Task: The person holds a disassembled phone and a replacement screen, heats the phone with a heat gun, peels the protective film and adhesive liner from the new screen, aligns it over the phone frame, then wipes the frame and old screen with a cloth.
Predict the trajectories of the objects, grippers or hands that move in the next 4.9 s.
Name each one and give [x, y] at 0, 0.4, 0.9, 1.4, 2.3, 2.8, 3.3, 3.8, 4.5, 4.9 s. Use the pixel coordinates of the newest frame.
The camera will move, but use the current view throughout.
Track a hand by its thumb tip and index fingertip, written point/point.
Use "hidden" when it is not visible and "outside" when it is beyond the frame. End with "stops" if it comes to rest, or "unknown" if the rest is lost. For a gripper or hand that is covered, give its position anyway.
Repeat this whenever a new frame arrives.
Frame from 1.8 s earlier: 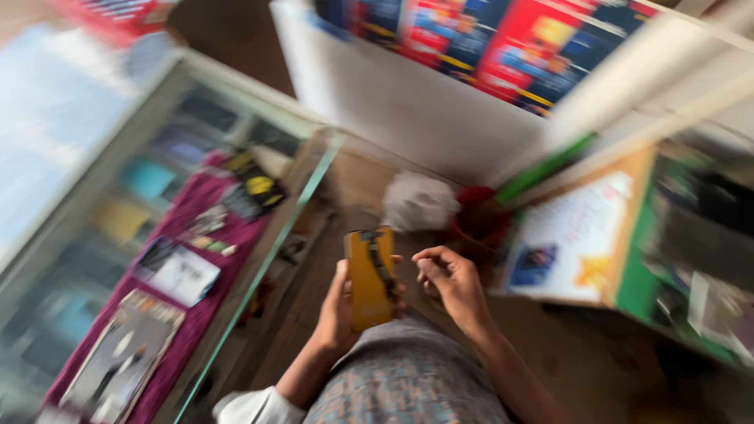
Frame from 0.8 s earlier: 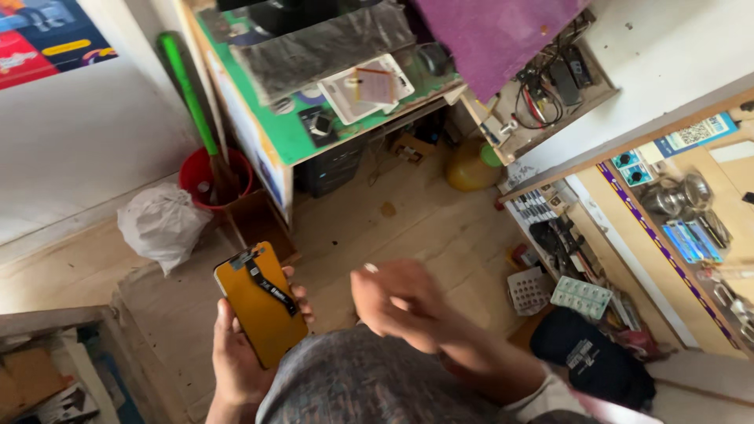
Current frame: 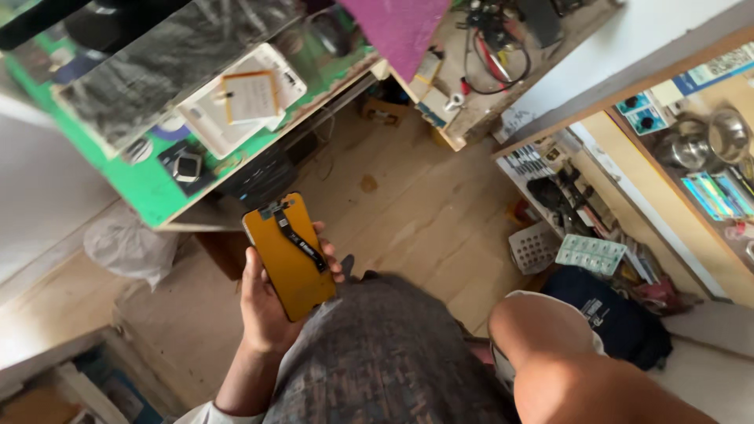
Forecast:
yellow-backed replacement screen: [290, 256] [356, 197] [428, 186] [430, 201] [420, 220] [428, 217] [447, 191] [447, 193] [449, 160] [407, 187]
left hand: [245, 250]/[317, 228] [319, 189]/[375, 173] [396, 192]/[425, 159] [400, 214]/[421, 170] [391, 237]/[406, 192] [399, 234]/[414, 188] [413, 199]/[439, 162] [415, 203]/[436, 164] [413, 170]/[442, 130] [372, 204]/[396, 155]
right hand: outside [482, 144]/[484, 143] [481, 46]/[484, 38] [486, 50]/[488, 47] outside outside outside outside outside [393, 103]/[394, 97]

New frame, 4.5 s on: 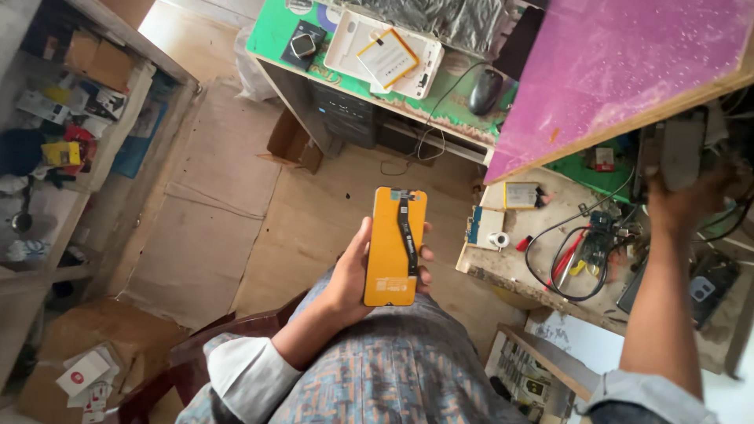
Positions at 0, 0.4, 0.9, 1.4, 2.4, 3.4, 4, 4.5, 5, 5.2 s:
yellow-backed replacement screen: [395, 246] [349, 220] [228, 170] [208, 142] [98, 117] outside outside outside outside outside
white wiping cloth: [381, 87] [381, 87] [390, 72] [397, 59] outside outside outside outside outside outside
grey phone housing: [674, 151] [655, 166] hidden hidden hidden hidden hidden hidden hidden hidden
left hand: [362, 215]/[423, 226] [311, 194]/[375, 196] [180, 147]/[251, 140] [158, 118]/[228, 112] [40, 109]/[105, 82] outside outside outside outside outside
right hand: [662, 167]/[740, 153] [441, 177]/[444, 173] [392, 89]/[385, 86] [423, 48]/[426, 47] outside outside outside outside outside outside

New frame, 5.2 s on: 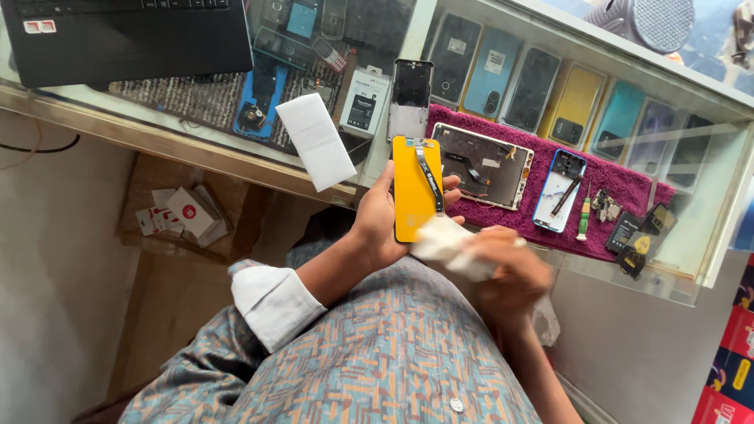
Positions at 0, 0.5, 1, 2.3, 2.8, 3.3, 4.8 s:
yellow-backed replacement screen: [418, 190] [442, 199] [471, 211] [337, 63] stops
white wiping cloth: [450, 246] [448, 241] [494, 187] [497, 196] [488, 191] [507, 200] [629, 204]
black and silver phone frame: [410, 100] [410, 100] [410, 100] [410, 100] [410, 100] [413, 82] [492, 205]
left hand: [389, 162]/[440, 166] [409, 173]/[457, 175] [444, 181]/[483, 185] [334, 65]/[309, 37] [420, 89]/[371, 44] [428, 90]/[383, 49] [459, 132]/[520, 166]
right hand: [490, 248]/[483, 242] [462, 256]/[467, 248] [507, 206]/[517, 190] [513, 204]/[516, 196] [503, 198]/[505, 191] [523, 208]/[525, 200] [659, 233]/[667, 215]

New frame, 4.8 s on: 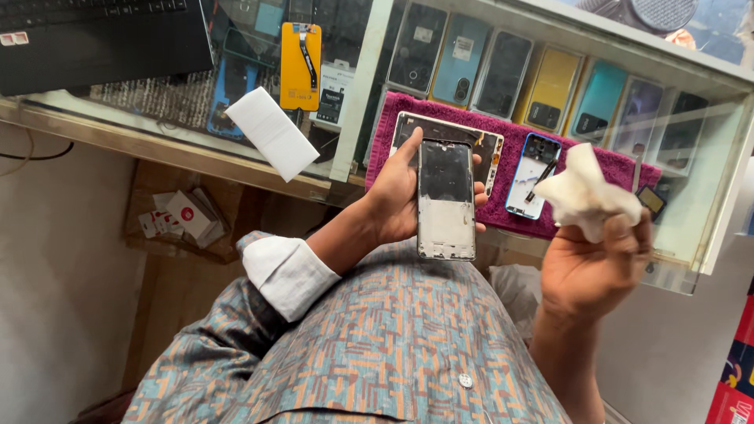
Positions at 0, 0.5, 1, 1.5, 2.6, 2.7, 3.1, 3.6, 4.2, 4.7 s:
white wiping cloth: [586, 194] [544, 205] [429, 218] [426, 235] [444, 201] [423, 232] [422, 232] [434, 234] [523, 227] [491, 229]
black and silver phone frame: [447, 200] [437, 204] [436, 211] [434, 216] [447, 224] [440, 217] [437, 215] [439, 215] [431, 212] [424, 213]
left hand: [417, 128]/[479, 159] [411, 141]/[471, 171] [411, 144]/[465, 178] [408, 150]/[464, 180] [419, 144]/[479, 154] [411, 143]/[470, 149] [405, 143]/[464, 149] [402, 142]/[462, 144] [385, 141]/[450, 141] [380, 150]/[441, 153]
right hand: [616, 223]/[625, 204] [603, 218]/[573, 210] [441, 235]/[427, 222] [433, 254]/[424, 244] [449, 218]/[445, 204] [437, 239]/[431, 227] [431, 240]/[428, 228] [438, 240]/[437, 228] [562, 232]/[558, 228] [516, 248]/[510, 243]

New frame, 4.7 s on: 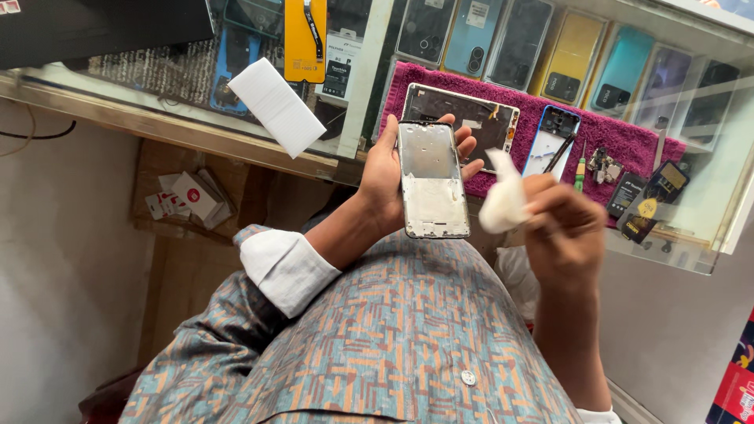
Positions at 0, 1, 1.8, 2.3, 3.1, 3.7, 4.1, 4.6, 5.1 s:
white wiping cloth: [504, 198] [415, 206] [415, 223] [477, 184] [499, 193] [449, 207] [435, 212] [435, 236] [454, 238]
black and silver phone frame: [432, 180] [432, 188] [430, 189] [430, 189] [430, 190] [421, 191] [421, 191] [420, 190] [426, 187]
left hand: [387, 116]/[452, 118] [405, 134]/[452, 146] [405, 137]/[453, 146] [402, 127]/[452, 140] [400, 129]/[448, 141] [374, 138]/[423, 141] [379, 135]/[429, 138] [380, 133]/[431, 136] [388, 123]/[441, 124]
right hand: [531, 218]/[524, 213] [425, 227]/[420, 217] [424, 233]/[424, 227] [503, 184]/[510, 179] [521, 184]/[516, 164] [459, 220]/[460, 212] [448, 230]/[453, 220] [440, 243]/[441, 234] [473, 238]/[474, 232]

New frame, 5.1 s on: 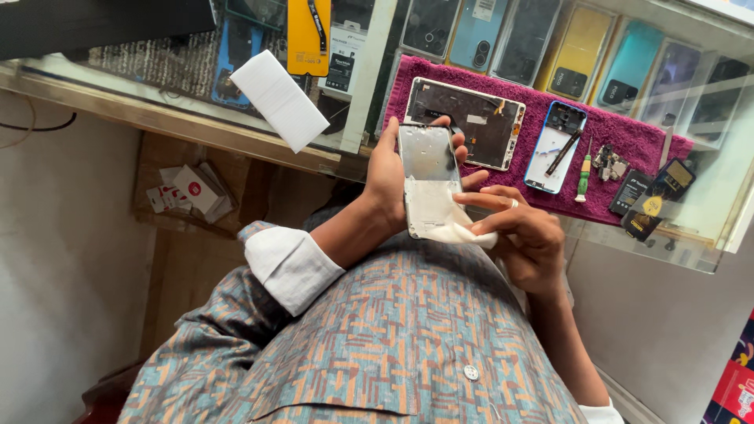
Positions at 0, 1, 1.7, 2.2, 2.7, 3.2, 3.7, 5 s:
white wiping cloth: [459, 233] [525, 190] [444, 224] [438, 160] [443, 160] [433, 164] [431, 180] [448, 176]
black and silver phone frame: [431, 181] [422, 171] [410, 171] [428, 188] [436, 193] stops
left hand: [393, 117]/[448, 118] [371, 99]/[436, 91] [358, 114]/[410, 104] [386, 122]/[439, 123] [404, 120]/[460, 125] [406, 118]/[463, 125] [410, 118]/[472, 124] [403, 120]/[459, 127]
right hand: [479, 234]/[480, 228] [539, 201]/[547, 203] [455, 226]/[456, 222] [441, 181]/[442, 174] [441, 177]/[443, 165] [434, 174]/[435, 168] [430, 187]/[431, 178] [450, 179]/[453, 170]

